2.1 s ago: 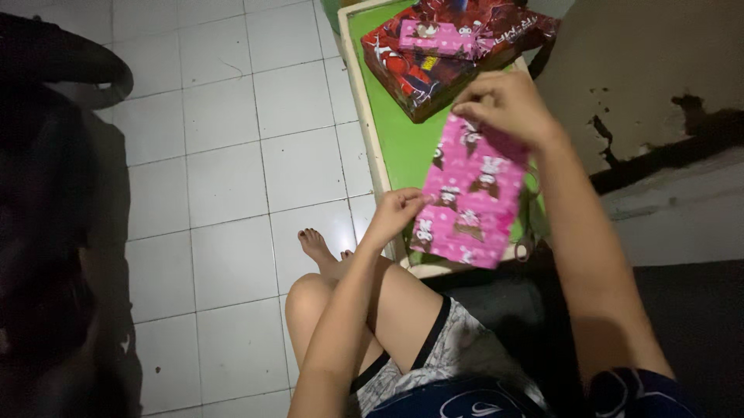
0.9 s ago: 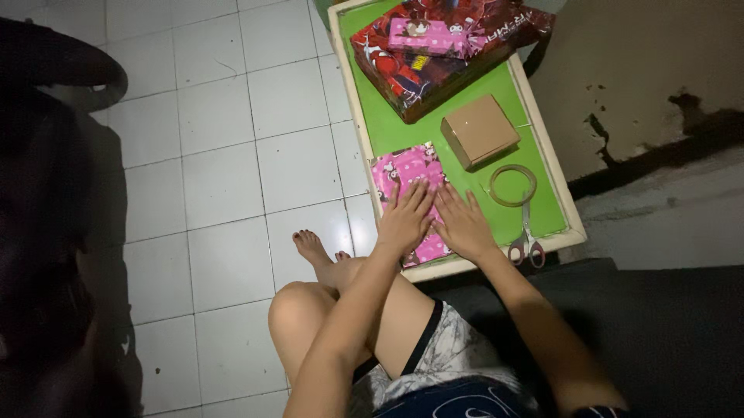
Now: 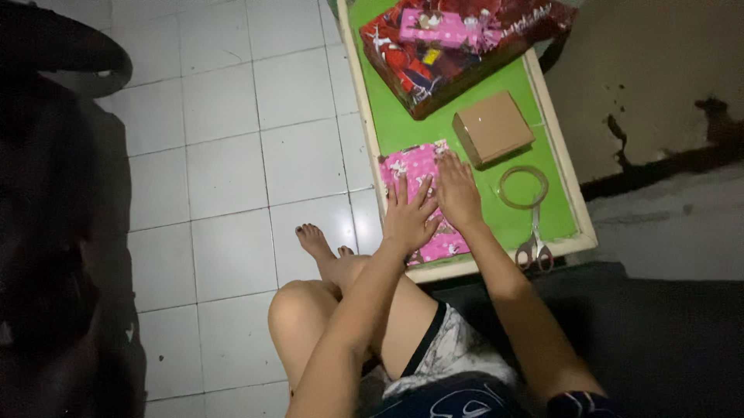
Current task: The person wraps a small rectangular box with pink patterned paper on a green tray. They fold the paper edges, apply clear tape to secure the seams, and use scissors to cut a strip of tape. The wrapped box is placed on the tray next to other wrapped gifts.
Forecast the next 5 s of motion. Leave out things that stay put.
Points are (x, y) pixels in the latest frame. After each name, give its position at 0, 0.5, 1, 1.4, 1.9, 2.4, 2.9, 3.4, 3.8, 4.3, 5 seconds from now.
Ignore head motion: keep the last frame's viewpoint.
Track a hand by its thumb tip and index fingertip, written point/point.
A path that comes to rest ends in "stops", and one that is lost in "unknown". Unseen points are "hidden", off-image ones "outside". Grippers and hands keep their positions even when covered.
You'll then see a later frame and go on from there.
pink patterned wrapping paper: (425, 202) (432, 198) (430, 188) (433, 188) stops
left hand: (438, 219)/(438, 195) (424, 235)/(425, 221) (415, 246)/(415, 240) (412, 248)/(413, 236) (409, 241)/(412, 236) (412, 245)/(409, 232) (408, 237)/(406, 227) (410, 246)/(402, 232) (412, 234)/(409, 227) (431, 245)/(431, 234) (427, 232)/(424, 226)
right hand: (437, 179)/(441, 157) (467, 226)/(459, 205) (445, 256)/(452, 232) (457, 242)/(458, 233) (451, 244)/(450, 235) (462, 239)/(465, 233) (467, 242)/(466, 232) (469, 235)/(471, 228) (455, 244)/(453, 226) (447, 240)/(448, 232) (463, 238)/(471, 230)

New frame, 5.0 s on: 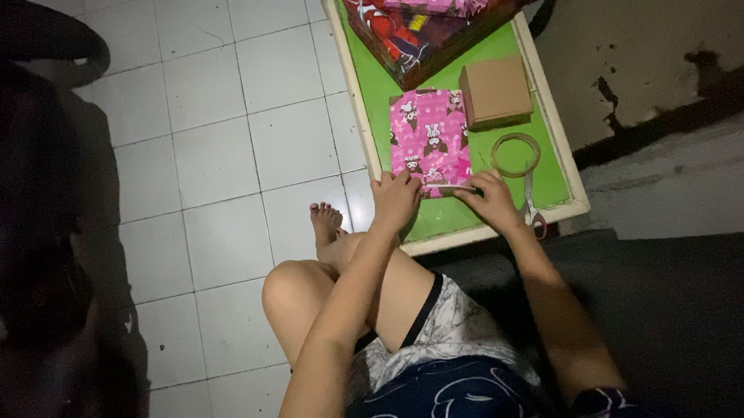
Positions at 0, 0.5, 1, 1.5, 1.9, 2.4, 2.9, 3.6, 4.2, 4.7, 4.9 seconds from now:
left hand: (421, 191)/(418, 185) (420, 192)/(418, 184) (420, 192)/(417, 184) (402, 191)/(394, 193) (396, 186)/(394, 181) (383, 190)/(377, 183) (422, 210)/(413, 183) (429, 211)/(421, 181) (412, 200)/(401, 169) (407, 189)/(399, 187) (408, 195)/(395, 185)
right hand: (457, 194)/(465, 187) (462, 188)/(468, 185) (426, 204)/(430, 174) (421, 213)/(420, 179) (419, 211)/(424, 174) (419, 212)/(425, 173) (425, 207)/(431, 171) (428, 208)/(448, 175) (447, 195)/(449, 178) (454, 186)/(458, 176) (454, 185)/(459, 177)

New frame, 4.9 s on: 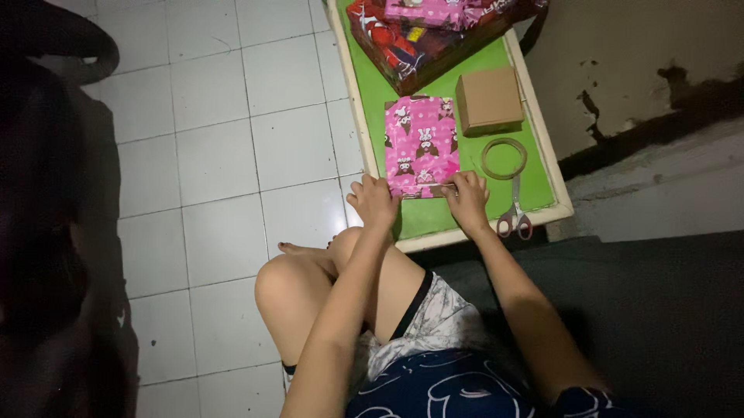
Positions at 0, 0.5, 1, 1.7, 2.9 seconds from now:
pink patterned wrapping paper: (421, 146) (414, 148) (416, 153) (420, 166) (410, 172)
left hand: (398, 197)/(386, 187) (403, 186)/(409, 185) (397, 186)/(405, 187) (368, 176)/(383, 182) (376, 185)/(368, 170)
right hand: (444, 190)/(449, 182) (430, 191)/(433, 188) (411, 211)/(407, 195) (407, 219)/(405, 215) (453, 157)/(473, 127)

